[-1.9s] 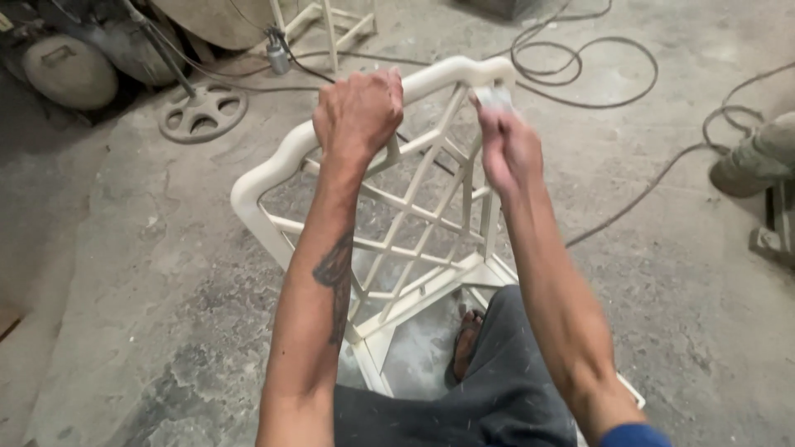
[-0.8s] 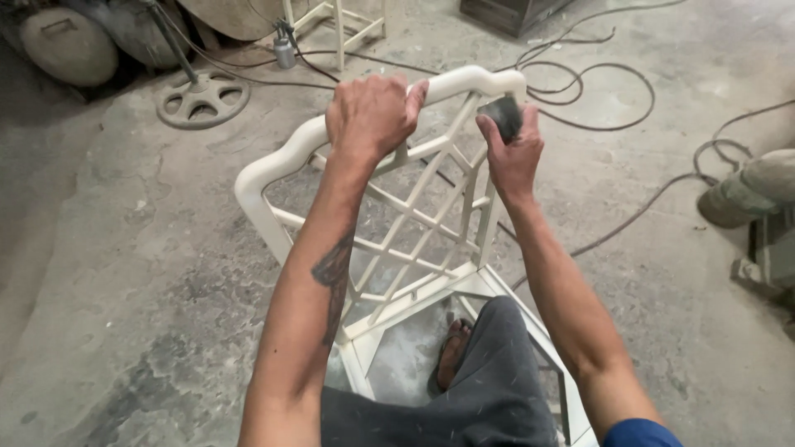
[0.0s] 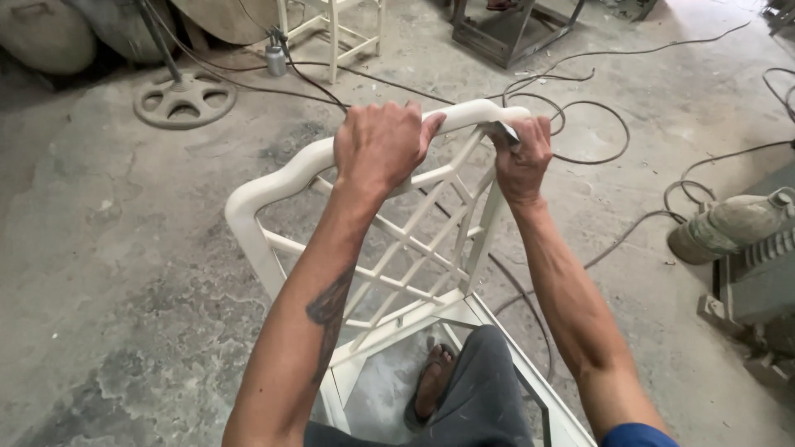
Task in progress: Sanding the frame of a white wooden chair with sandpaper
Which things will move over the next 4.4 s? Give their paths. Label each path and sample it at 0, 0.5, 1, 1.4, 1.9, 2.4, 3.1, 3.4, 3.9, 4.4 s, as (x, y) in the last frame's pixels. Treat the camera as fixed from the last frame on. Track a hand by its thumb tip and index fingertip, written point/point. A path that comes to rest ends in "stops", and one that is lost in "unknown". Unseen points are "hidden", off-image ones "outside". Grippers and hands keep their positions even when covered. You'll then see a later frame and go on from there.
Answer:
folded gray sandpaper: (506, 132) (512, 140) (528, 155) (481, 221) (448, 240) (385, 270) (327, 224) (329, 217) (334, 224) (319, 210)
left hand: (440, 123)/(409, 131) (438, 120)/(409, 129) (447, 116)/(408, 137) (479, 216)/(473, 203) (437, 219)/(444, 222) (386, 252)/(379, 237) (310, 210)/(310, 216) (308, 196)/(312, 208) (316, 205)/(321, 213) (327, 219)/(326, 220)
right hand: (487, 128)/(505, 132) (496, 135)/(512, 143) (513, 148)/(520, 159) (475, 219)/(469, 225) (431, 257)/(445, 235) (381, 266)/(387, 277) (329, 199)/(345, 214) (321, 186)/(341, 213) (323, 192)/(345, 221) (330, 187)/(350, 210)

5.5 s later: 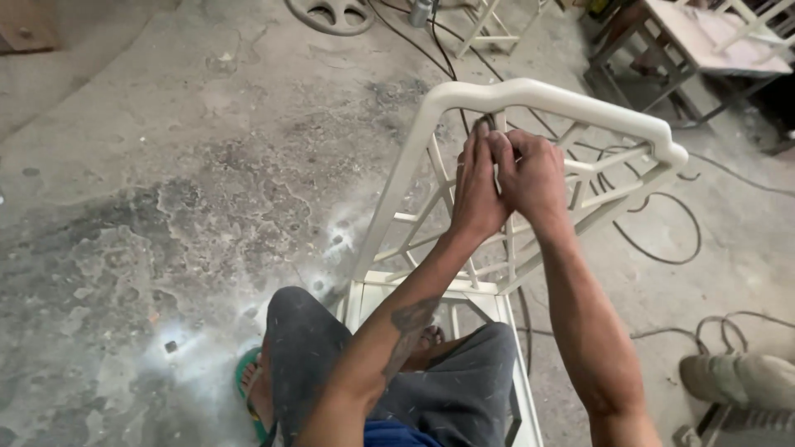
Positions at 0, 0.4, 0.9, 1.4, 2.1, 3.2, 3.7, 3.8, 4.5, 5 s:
folded gray sandpaper: (486, 125) (497, 121) (487, 119) (500, 130) (487, 121) (535, 164) (493, 174) (486, 167) (489, 135) (490, 133)
left hand: (517, 185)/(483, 122) (507, 137)/(495, 113) (507, 128)/(493, 100) (518, 158)/(498, 123) (503, 148)/(486, 105) (519, 180)/(539, 157) (483, 178)/(485, 159) (480, 175)/(475, 156) (459, 67)/(461, 83) (458, 69)/(459, 75)
right hand: (491, 136)/(497, 160) (618, 73)/(603, 107) (624, 69)/(609, 106) (622, 72)/(604, 106) (623, 73)/(602, 104) (572, 149)/(568, 139) (485, 168)/(493, 171) (490, 156)/(499, 164) (487, 119)/(492, 136) (487, 116)/(492, 136)

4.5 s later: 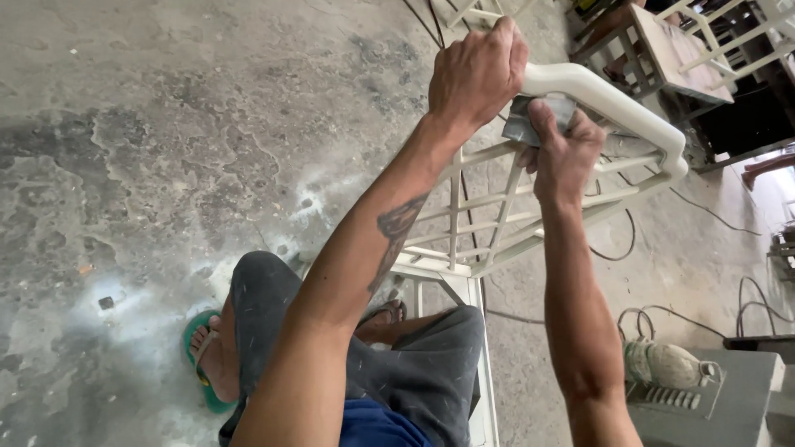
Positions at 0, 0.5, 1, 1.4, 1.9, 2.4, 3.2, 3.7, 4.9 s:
folded gray sandpaper: (532, 120) (534, 118) (535, 116) (538, 118) (517, 108) (507, 112) (505, 115) (521, 118) (528, 111)
left hand: (515, 37)/(509, 56) (512, 39)/(507, 45) (514, 36)/(505, 52) (514, 39)/(504, 57) (545, 38)/(521, 72) (534, 36)/(518, 10) (484, 43)/(488, 38) (433, 100)/(421, 83) (570, 78)/(545, 70)
right hand: (534, 102)/(534, 122) (536, 99)/(535, 122) (536, 96)/(542, 126) (537, 100)/(538, 128) (524, 104)/(509, 136) (504, 104)/(495, 130) (495, 122)/(478, 139) (519, 133)/(494, 142) (519, 112)/(505, 133)

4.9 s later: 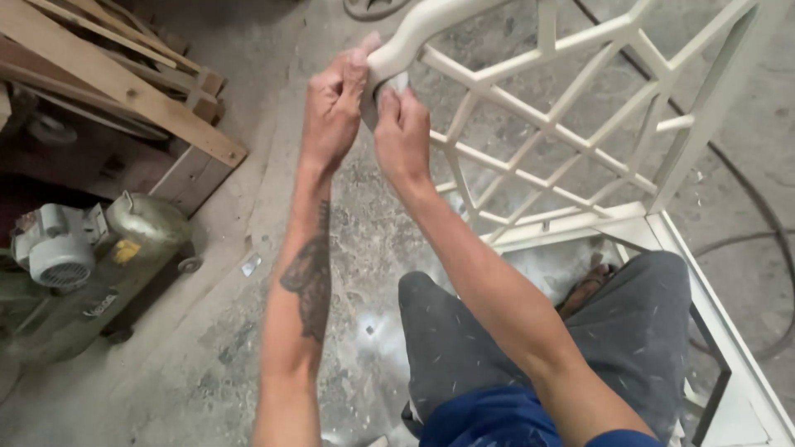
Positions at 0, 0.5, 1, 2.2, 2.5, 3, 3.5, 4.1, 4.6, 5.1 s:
folded gray sandpaper: (394, 87) (416, 141) (463, 106) (397, 90) (419, 147) (482, 153) (393, 128) (413, 97) (424, 90) (424, 84)
left hand: (363, 55)/(381, 43) (413, 71)/(397, 12) (412, 56)/(399, 6) (366, 87)/(375, 36) (398, 131)/(392, 102) (390, 106)/(390, 76) (398, 132)/(406, 114) (397, 105)/(404, 85) (414, 89)/(410, 79) (416, 85)/(412, 78)
right hand: (386, 95)/(387, 122) (427, 158)/(413, 163) (471, 124)/(451, 119) (397, 91)/(381, 73) (444, 162)/(426, 134) (496, 167)/(482, 142) (422, 146)/(405, 130) outside outside outside

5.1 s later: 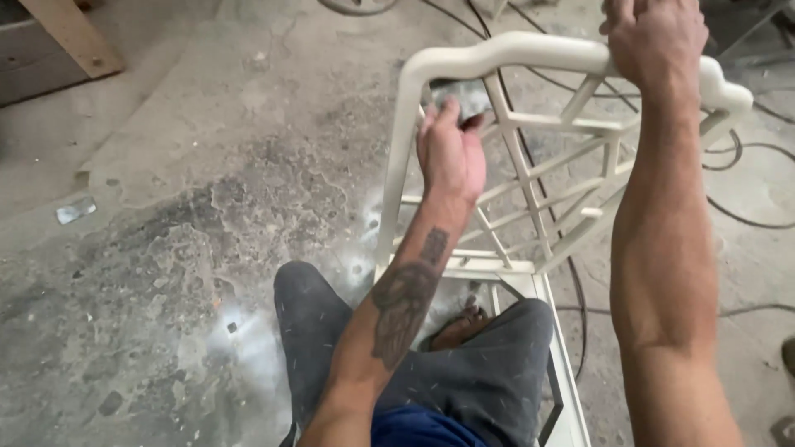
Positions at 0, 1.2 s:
right hand: (618, 4)/(607, 32) (632, 25)/(620, 37)

